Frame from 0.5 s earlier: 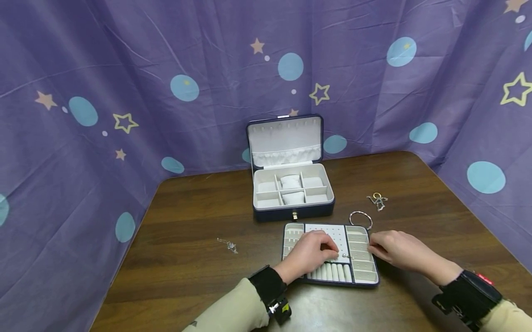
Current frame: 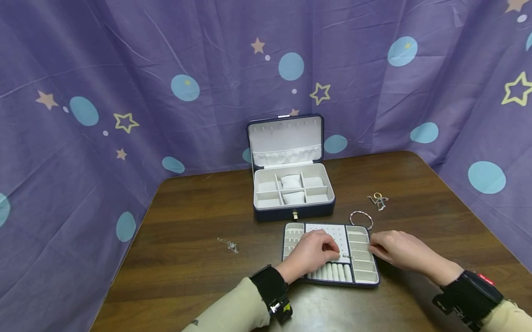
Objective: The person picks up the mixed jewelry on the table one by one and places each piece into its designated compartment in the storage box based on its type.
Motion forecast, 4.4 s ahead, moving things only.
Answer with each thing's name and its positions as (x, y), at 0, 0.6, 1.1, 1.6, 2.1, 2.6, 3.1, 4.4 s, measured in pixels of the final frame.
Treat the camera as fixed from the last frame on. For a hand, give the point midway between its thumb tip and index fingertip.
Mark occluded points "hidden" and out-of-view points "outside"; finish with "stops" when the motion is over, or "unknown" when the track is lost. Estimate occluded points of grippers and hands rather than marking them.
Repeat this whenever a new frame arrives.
left hand: (333, 255) (332, 255) (333, 252) (319, 242) (289, 232) (278, 232) (276, 237) (278, 246)
right hand: (364, 252) (364, 251) (364, 251) (365, 251) (366, 239) (368, 220) (372, 202) (375, 194)

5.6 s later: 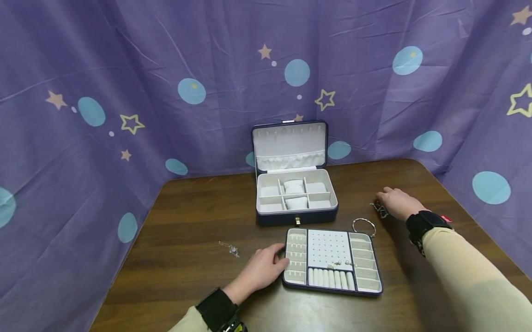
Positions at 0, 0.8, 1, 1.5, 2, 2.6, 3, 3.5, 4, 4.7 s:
gold ring: (378, 202) (378, 202) hidden hidden hidden (377, 197) (376, 196) (372, 195) (366, 192) (356, 194)
right hand: (375, 201) (376, 200) (375, 199) (379, 200) (379, 202) (374, 200) (373, 199) (372, 197) (366, 195) (353, 197)

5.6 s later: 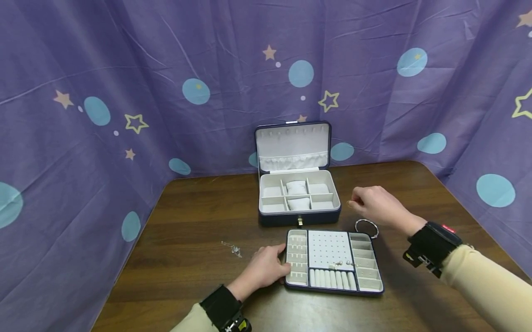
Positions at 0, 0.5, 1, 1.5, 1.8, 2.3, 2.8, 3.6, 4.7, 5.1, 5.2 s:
gold ring: (349, 202) (345, 207) (343, 213) (343, 222) (344, 228) (346, 236) (345, 243) hidden hidden hidden hidden
right hand: (346, 205) (342, 210) (340, 215) (340, 224) (340, 231) (341, 238) (341, 245) (347, 270) (347, 285) stops

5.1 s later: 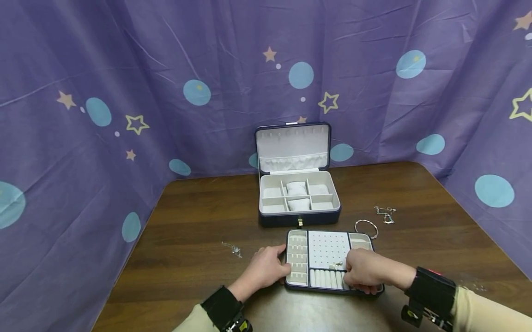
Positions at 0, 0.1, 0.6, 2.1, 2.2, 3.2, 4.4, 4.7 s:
left hand: (280, 256) (280, 256) (281, 255) (280, 256) (280, 256) (270, 230) (255, 205) (254, 207)
right hand: (347, 284) (347, 284) (347, 284) (347, 281) (347, 281) (351, 246) (369, 225) (370, 225)

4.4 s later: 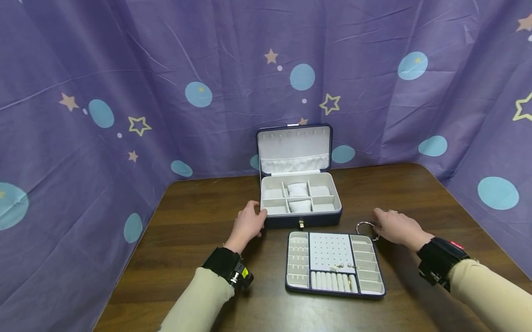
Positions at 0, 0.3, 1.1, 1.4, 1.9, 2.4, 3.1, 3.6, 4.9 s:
silver bangle bracelet: (368, 231) (368, 231) (369, 232) (370, 232) (371, 232) (370, 231) (371, 221) (372, 212) (361, 188)
right hand: (370, 227) (372, 227) (374, 229) (374, 231) (372, 230) (370, 229) (372, 217) (375, 208) (368, 185)

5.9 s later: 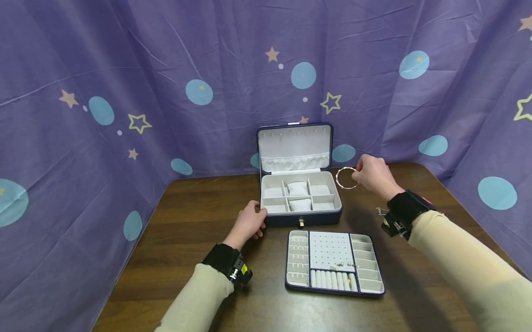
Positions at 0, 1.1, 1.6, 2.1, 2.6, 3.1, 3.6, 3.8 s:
silver bangle bracelet: (347, 178) (334, 181) (328, 183) (325, 185) (323, 185) stops
right hand: (353, 174) (338, 176) (330, 177) (328, 182) (327, 181) (326, 180) stops

